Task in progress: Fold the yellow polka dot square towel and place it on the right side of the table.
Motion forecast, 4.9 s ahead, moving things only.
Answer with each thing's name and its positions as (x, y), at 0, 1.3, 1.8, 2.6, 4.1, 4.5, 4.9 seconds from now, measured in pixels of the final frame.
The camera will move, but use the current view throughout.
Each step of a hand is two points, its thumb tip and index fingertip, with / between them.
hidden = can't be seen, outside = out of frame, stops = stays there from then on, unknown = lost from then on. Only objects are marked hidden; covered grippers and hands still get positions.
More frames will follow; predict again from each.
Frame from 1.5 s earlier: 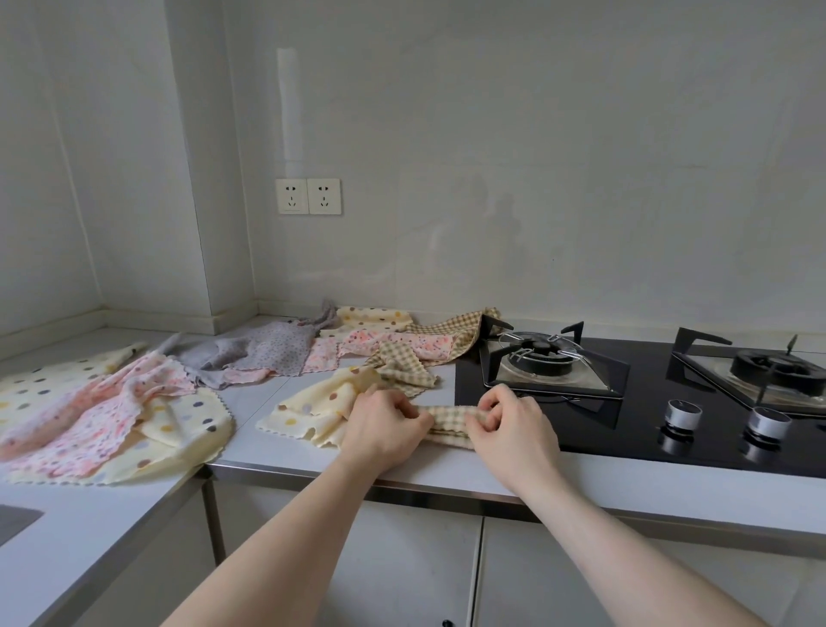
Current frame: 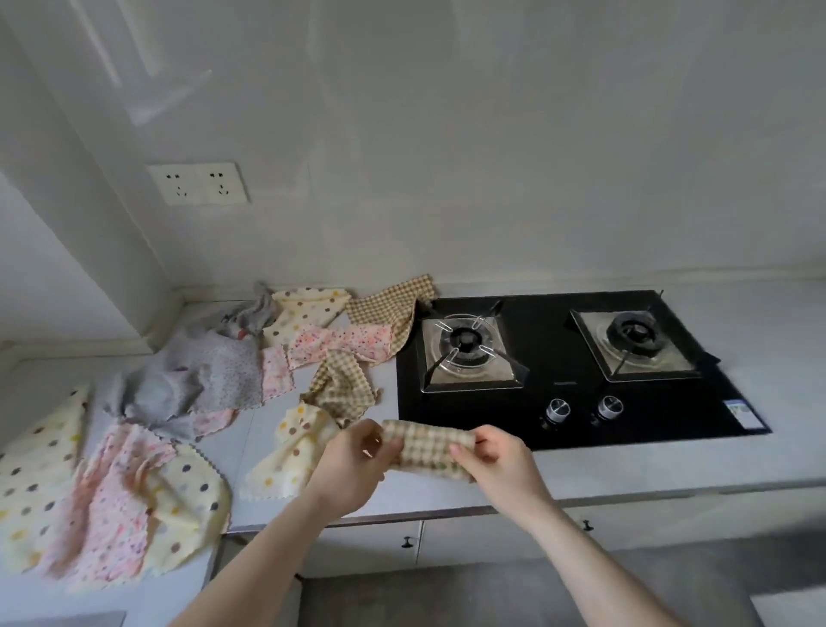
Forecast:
brown checkered towel: (429, 449) outside outside outside outside hidden hidden
left hand: (400, 438)/(384, 457) outside outside outside outside (794, 410)/(770, 402) (715, 544)/(691, 523)
right hand: (456, 450)/(460, 451) outside outside outside outside (791, 353)/(776, 327) (718, 441)/(693, 412)

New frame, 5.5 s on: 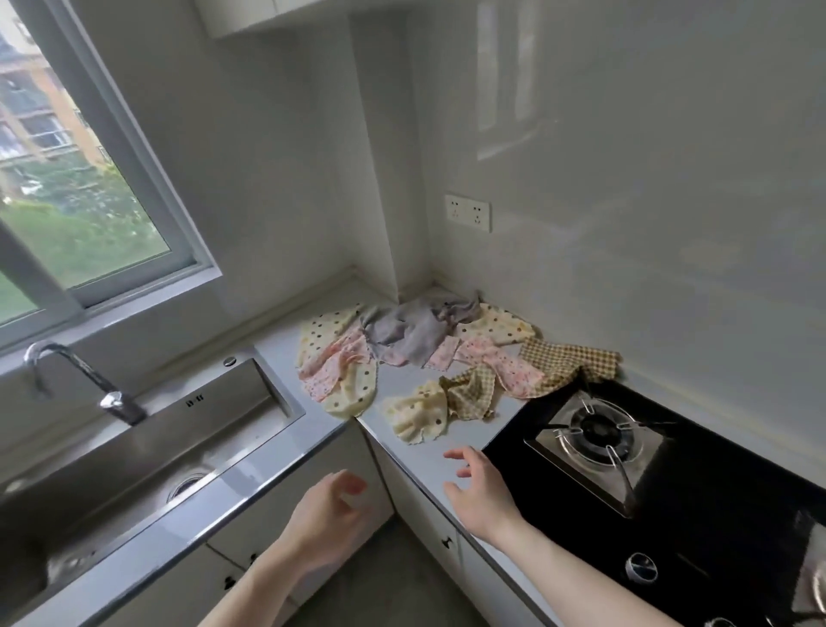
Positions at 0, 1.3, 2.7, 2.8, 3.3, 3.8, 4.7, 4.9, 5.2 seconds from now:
yellow polka dot towel: (417, 412) (415, 414) (341, 474) (349, 477) (336, 467) (352, 450) (399, 473) (410, 472) (427, 457)
left hand: (365, 508)/(367, 490) (388, 421)/(388, 419) (346, 425)/(334, 423) (345, 422)/(334, 422) (349, 421)/(343, 420) (352, 410)/(351, 409) (358, 450)/(355, 455) (366, 451)/(365, 456) (389, 419)/(392, 422)
right hand: (448, 479)/(443, 456) (422, 431)/(420, 435) (309, 469)/(341, 453) (318, 465)/(345, 452) (312, 455)/(341, 438) (346, 444)/(361, 433) (424, 503)/(417, 515) (439, 499)/(434, 498) (455, 465)/(453, 464)

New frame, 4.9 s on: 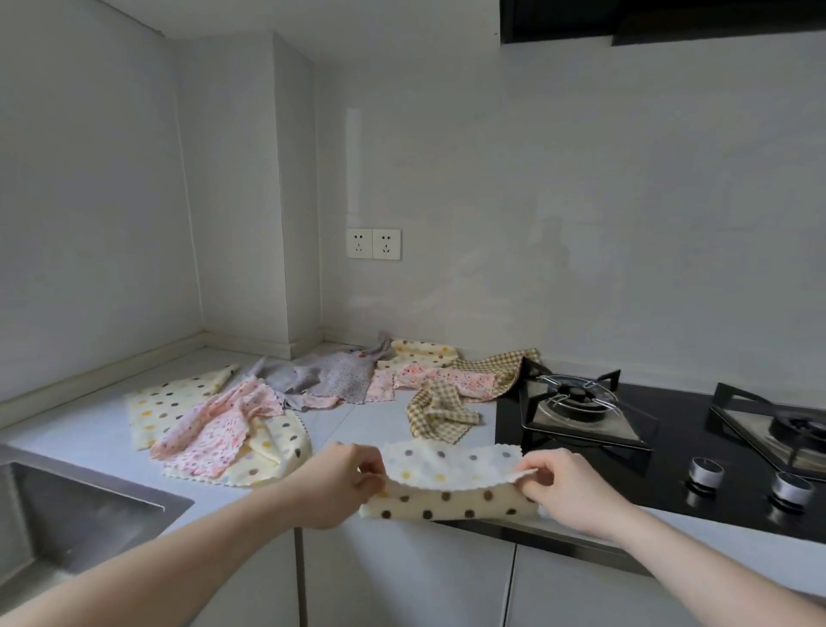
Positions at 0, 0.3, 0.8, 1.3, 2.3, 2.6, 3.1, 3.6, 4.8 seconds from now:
yellow polka dot towel: (448, 483) (451, 465) (455, 469) (463, 467) (427, 477) (435, 470) (440, 466) (449, 442) (434, 455)
left hand: (378, 472)/(377, 483) (388, 426)/(390, 432) (403, 440)/(396, 431) (388, 451)/(392, 434) (385, 439)/(393, 436) (405, 444)/(398, 435) (415, 446)/(402, 440) (424, 455)/(405, 439) (425, 445)/(403, 435)
right hand: (517, 484)/(509, 486) (507, 439)/(506, 436) (503, 444)/(522, 431) (517, 444)/(527, 451) (410, 449)/(407, 446) (452, 438)/(457, 424) (451, 451)/(449, 444) (468, 436)/(472, 432) (447, 460)/(459, 471)

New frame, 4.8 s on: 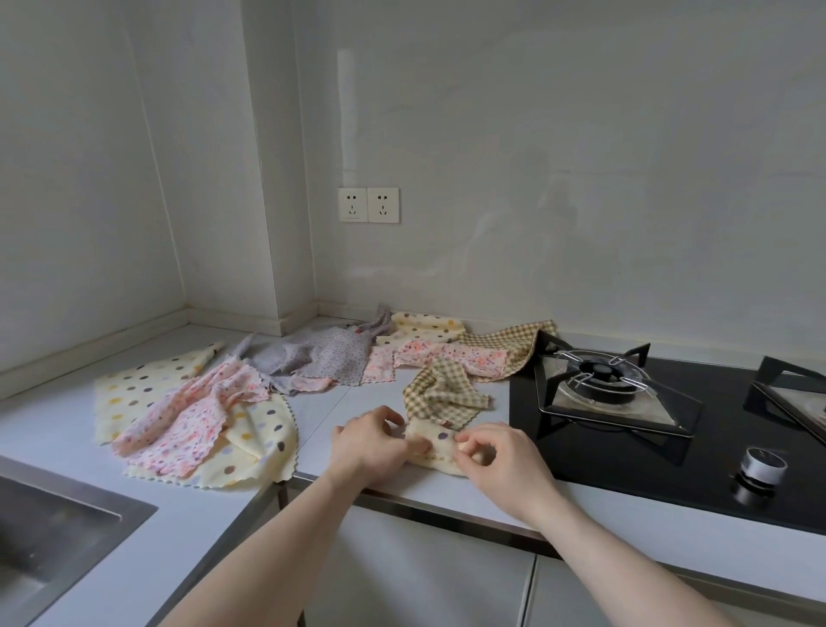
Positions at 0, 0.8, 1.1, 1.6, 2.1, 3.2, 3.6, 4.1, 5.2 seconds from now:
yellow polka dot towel: (439, 449) (440, 451) (442, 453) (444, 407) (607, 279) outside outside outside outside
left hand: (429, 438)/(403, 424) (413, 440)/(402, 442) (420, 449)/(408, 440) (422, 406)/(420, 398) (559, 275)/(556, 267) outside outside outside outside
right hand: (454, 455)/(469, 468) (462, 450)/(472, 435) (460, 441)/(464, 428) (473, 422)/(465, 420) (653, 276)/(645, 288) outside outside outside outside

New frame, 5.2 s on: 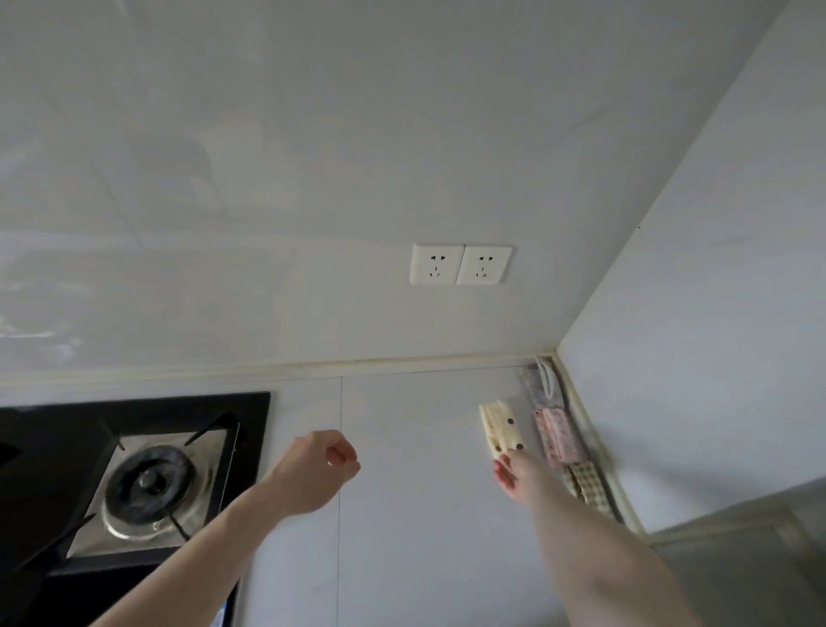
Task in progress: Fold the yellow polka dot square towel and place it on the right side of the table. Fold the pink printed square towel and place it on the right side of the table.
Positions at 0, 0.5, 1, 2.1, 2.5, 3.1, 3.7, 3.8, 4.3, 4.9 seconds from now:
yellow polka dot towel: (501, 429) (497, 410) (506, 389) hidden hidden hidden hidden hidden hidden hidden
left hand: (353, 462)/(354, 465) (333, 457)/(332, 458) (305, 461)/(304, 463) outside unknown
right hand: (507, 457)/(506, 450) (499, 435)/(493, 433) (484, 415)/(490, 418) outside outside outside outside outside outside unknown

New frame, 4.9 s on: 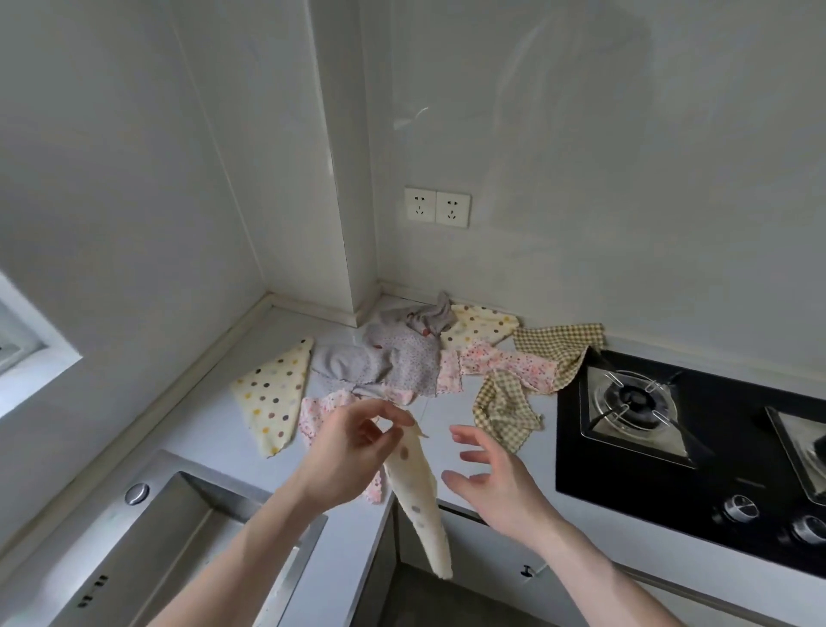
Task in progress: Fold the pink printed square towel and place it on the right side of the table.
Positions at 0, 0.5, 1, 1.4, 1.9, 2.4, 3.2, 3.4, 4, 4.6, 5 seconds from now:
yellow polka dot towel: (416, 491) (427, 498) (461, 484) (447, 488) (481, 498) (477, 472) (480, 500) (480, 494) (469, 491) (468, 468) (471, 460)
left hand: (394, 425)/(411, 423) (407, 443)/(426, 446) (456, 447)/(459, 435) (464, 426)/(463, 437) (440, 453)/(440, 457) (455, 407)/(452, 416) (435, 508)/(438, 516) (434, 488)/(434, 495) (435, 456)/(428, 442) (430, 455)/(427, 457) (432, 456)/(423, 445)
right hand: (442, 469)/(448, 426) (451, 450)/(451, 471) (465, 436)/(471, 439) (465, 491)/(464, 475) (526, 452)/(527, 465) (558, 447)/(560, 450) (553, 538)/(545, 535) (543, 506)/(540, 502) (522, 475)/(525, 459) (528, 483)/(526, 484) (522, 477)/(531, 462)

